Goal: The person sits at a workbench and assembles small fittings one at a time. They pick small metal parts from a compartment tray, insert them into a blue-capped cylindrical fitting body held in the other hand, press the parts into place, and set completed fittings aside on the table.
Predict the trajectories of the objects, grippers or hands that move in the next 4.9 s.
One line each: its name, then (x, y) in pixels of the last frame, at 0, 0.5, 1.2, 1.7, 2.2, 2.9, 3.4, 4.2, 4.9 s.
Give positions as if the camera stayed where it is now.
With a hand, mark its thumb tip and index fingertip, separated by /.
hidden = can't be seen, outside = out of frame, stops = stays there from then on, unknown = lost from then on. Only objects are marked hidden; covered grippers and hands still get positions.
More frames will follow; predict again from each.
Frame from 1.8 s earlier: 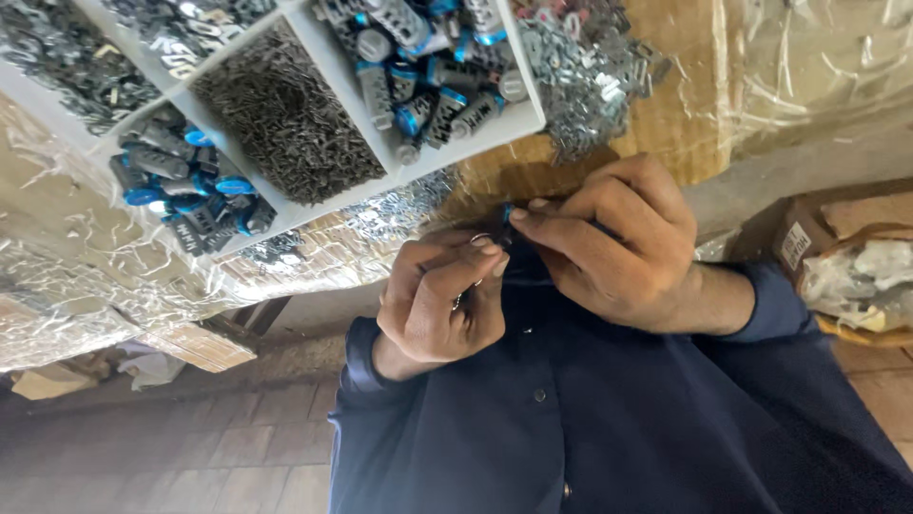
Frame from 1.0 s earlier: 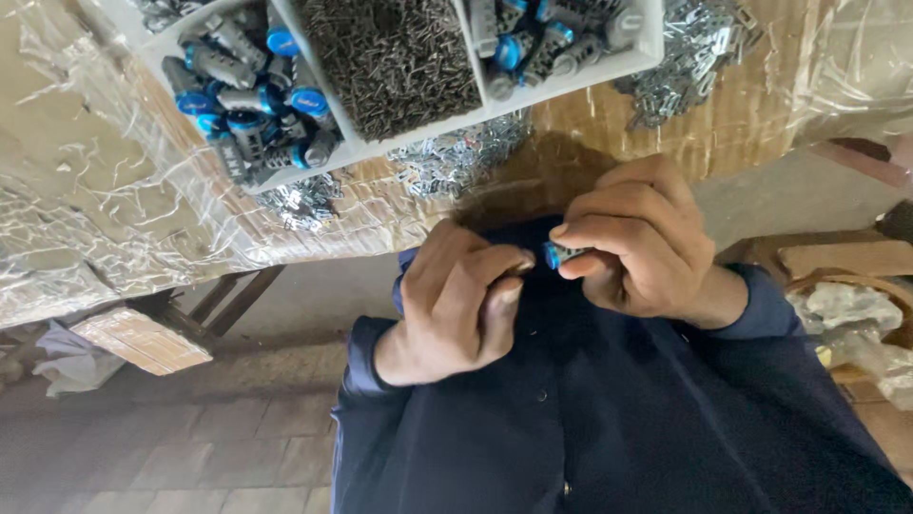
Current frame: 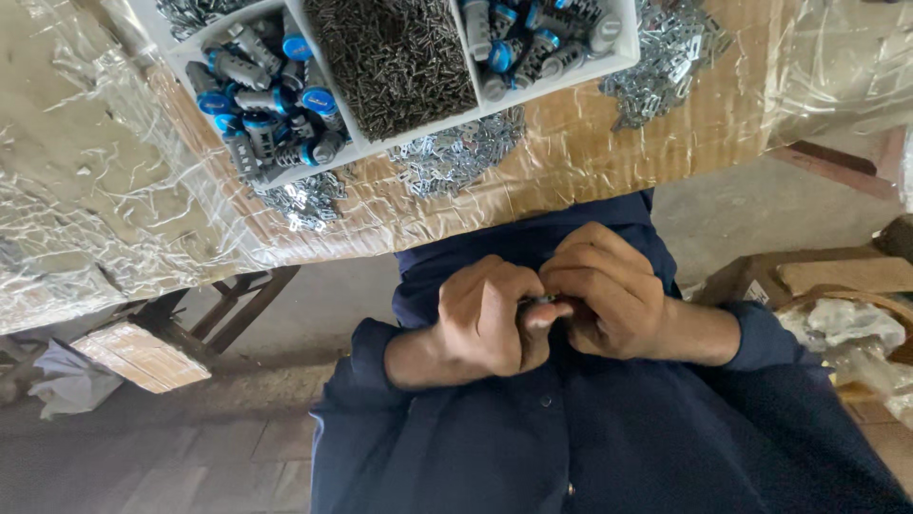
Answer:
blue-capped cylindrical fitting: (551, 298) (570, 201) (558, 204) (552, 195) (552, 216) (551, 246) (516, 259) hidden hidden
small metal key with ring: (528, 301) (503, 255) (529, 244) hidden hidden (507, 275) (480, 281) hidden hidden
left hand: (565, 297)/(535, 276) (508, 265)/(500, 251) (557, 224)/(541, 223) (561, 208)/(571, 209) (586, 235)/(570, 223) (526, 260)/(512, 249) (481, 279)/(471, 271) outside (413, 45)/(389, 27)
right hand: (538, 283)/(546, 274) (555, 203)/(571, 186) (578, 200)/(567, 180) (587, 216)/(579, 189) (583, 203)/(570, 176) (541, 247)/(552, 220) (513, 258)/(527, 234) (493, 154)/(554, 62) (622, 3)/outside

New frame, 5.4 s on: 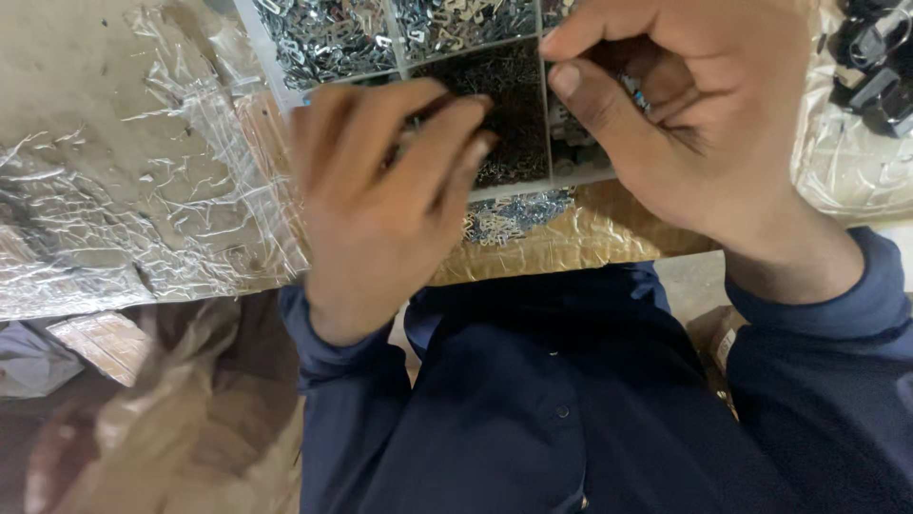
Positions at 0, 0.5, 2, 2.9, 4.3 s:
blue-capped cylindrical fitting: hidden hidden (533, 142) (542, 121) (527, 144)
left hand: (458, 138)/(465, 105) (389, 38)/outside (510, 143)/(481, 126) (507, 120)/(483, 112) (511, 155)/(495, 146)
right hand: (567, 67)/(561, 60) (550, 119)/(546, 86) (545, 148)/(557, 97) (562, 136)/(569, 77) (552, 153)/(544, 126)

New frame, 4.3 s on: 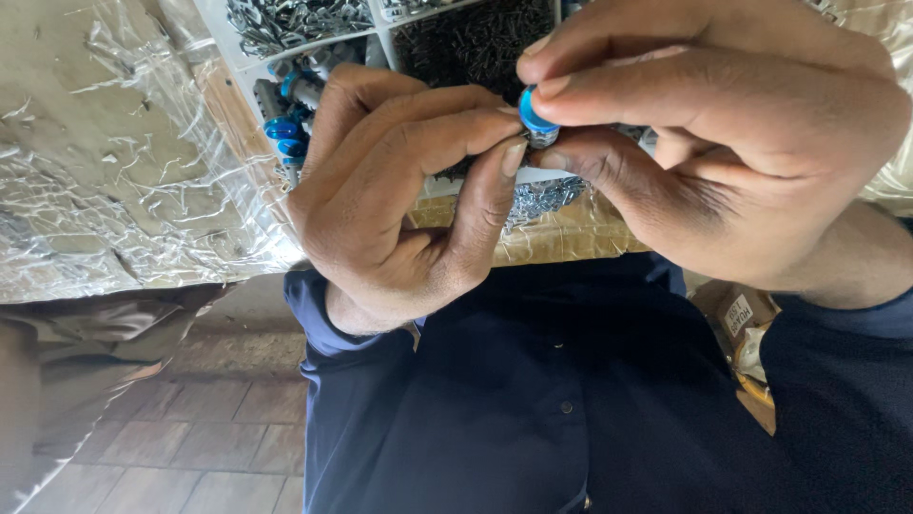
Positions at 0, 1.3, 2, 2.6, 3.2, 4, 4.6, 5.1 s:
blue-capped cylindrical fitting: (539, 119) (513, 207) (566, 90) (561, 121) (549, 125) (562, 91) stops
left hand: (520, 132)/(500, 122) (539, 248)/(492, 195) (530, 126)/(506, 100) (520, 138)/(500, 131) (535, 163)/(482, 146) (518, 137)/(497, 113) (535, 102)/(499, 81) (542, 141)/(519, 114)
right hand: (570, 130)/(562, 97) (543, 224)/(542, 200) (581, 114)/(590, 34) (588, 130)/(603, 64) (567, 131)/(568, 81) (575, 113)/(590, 50) (572, 127)/(577, 67) (592, 100)/(596, 46)

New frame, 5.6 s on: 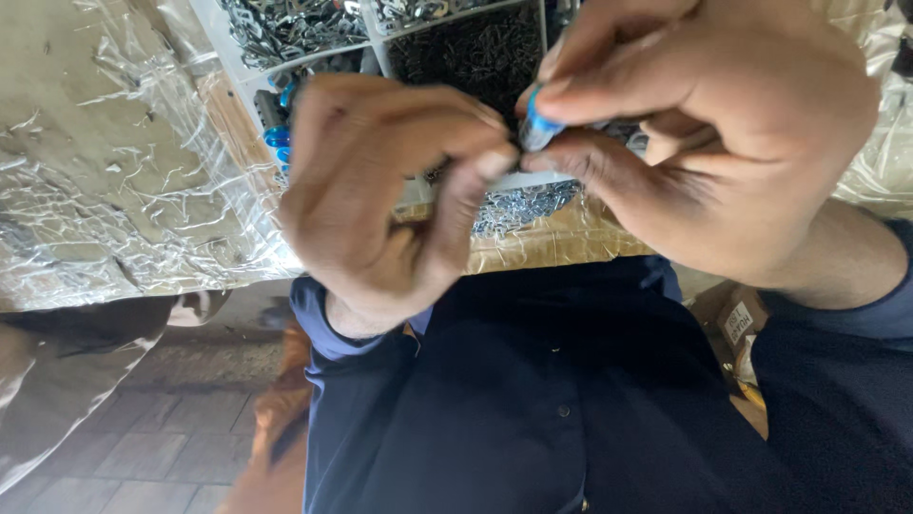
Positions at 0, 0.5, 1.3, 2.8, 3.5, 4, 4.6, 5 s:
blue-capped cylindrical fitting: (541, 121) (558, 98) (551, 104) (736, 267) (744, 258) (813, 166) (747, 308) (586, 301)
pair of black-headed keys on a ring: hidden hidden hidden hidden (479, 339) (748, 194) stops
left hand: (515, 115)/(494, 107) (509, 107)/(477, 99) (529, 145)/(500, 118) outside (515, 349)/(516, 341) (629, 217)/(651, 179) (596, 249)/(596, 211) (526, 307)/(525, 310)
right hand: (563, 135)/(573, 85) (582, 128)/(598, 54) (555, 121)/(581, 62) (708, 286)/(765, 256) (722, 285)/(779, 262) (767, 187)/(845, 150) (718, 331)/(773, 285) (591, 325)/(600, 283)

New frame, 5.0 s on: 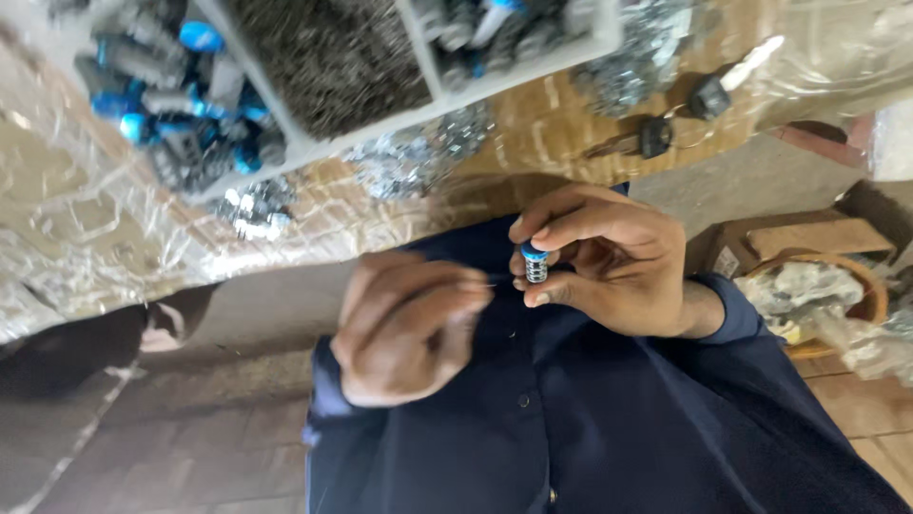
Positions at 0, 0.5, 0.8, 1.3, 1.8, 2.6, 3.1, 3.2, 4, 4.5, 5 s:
blue-capped cylindrical fitting: (535, 261) (465, 321) (450, 283) (460, 292) (469, 283) (477, 302) (485, 268) (474, 270) (475, 290) (517, 280) (523, 263)
left hand: (472, 276)/(467, 279) (451, 327)/(424, 297) (393, 222)/(321, 181) (389, 225)/(300, 178) (356, 250)/(341, 257) (471, 306)/(441, 273) (426, 276)/(424, 278) (456, 301)/(451, 299) (367, 252)/(360, 226) (285, 215)/(294, 212) (523, 271)/(522, 271)
right hand: (545, 286)/(545, 240) (477, 333)/(460, 298) (468, 310)/(446, 263) (473, 315)/(456, 274) (477, 306)/(466, 262) (487, 324)/(474, 286) (494, 290)/(486, 239) (490, 293)/(476, 245) (485, 309)/(471, 267) (522, 301)/(518, 256) (533, 284)/(529, 239)

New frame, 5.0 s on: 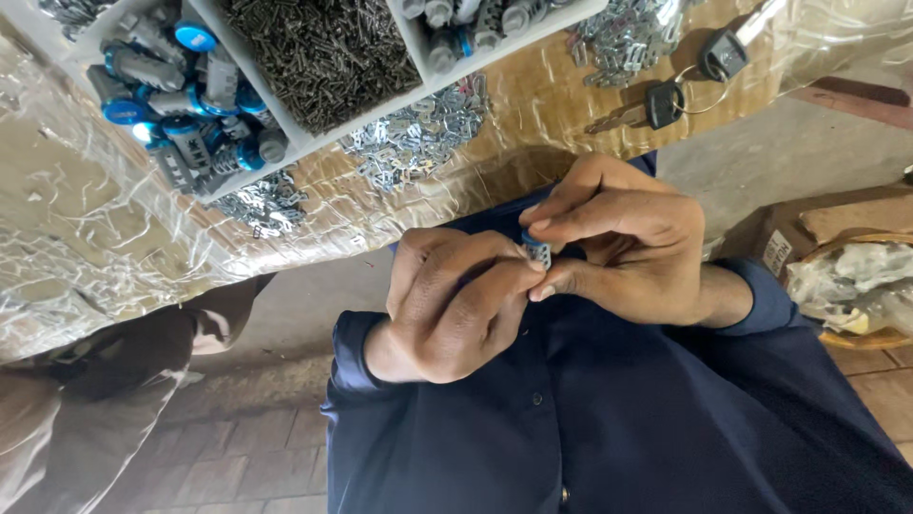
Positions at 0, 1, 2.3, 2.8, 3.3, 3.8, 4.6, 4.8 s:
blue-capped cylindrical fitting: (536, 250) (632, 256) (557, 245) (632, 246) (604, 238) (570, 289) (490, 262) (482, 268)
pair of black-headed keys on a ring: (696, 86) (696, 86) (696, 86) (696, 86) (696, 86) (696, 86) (351, 303) (383, 306)
left hand: (536, 258)/(532, 257) (532, 184)/(551, 156) (537, 257)/(535, 263) (569, 227)/(596, 208) (515, 211)/(511, 214) (559, 328)/(567, 245) (416, 306)/(393, 279) (444, 299)/(407, 280)
right hand: (548, 271)/(540, 224) (625, 278)/(639, 228) (564, 269)/(561, 217) (629, 273)/(639, 218) (599, 267)/(608, 210) (592, 320)/(576, 279) (500, 254)/(491, 236) (502, 256)/(487, 243)

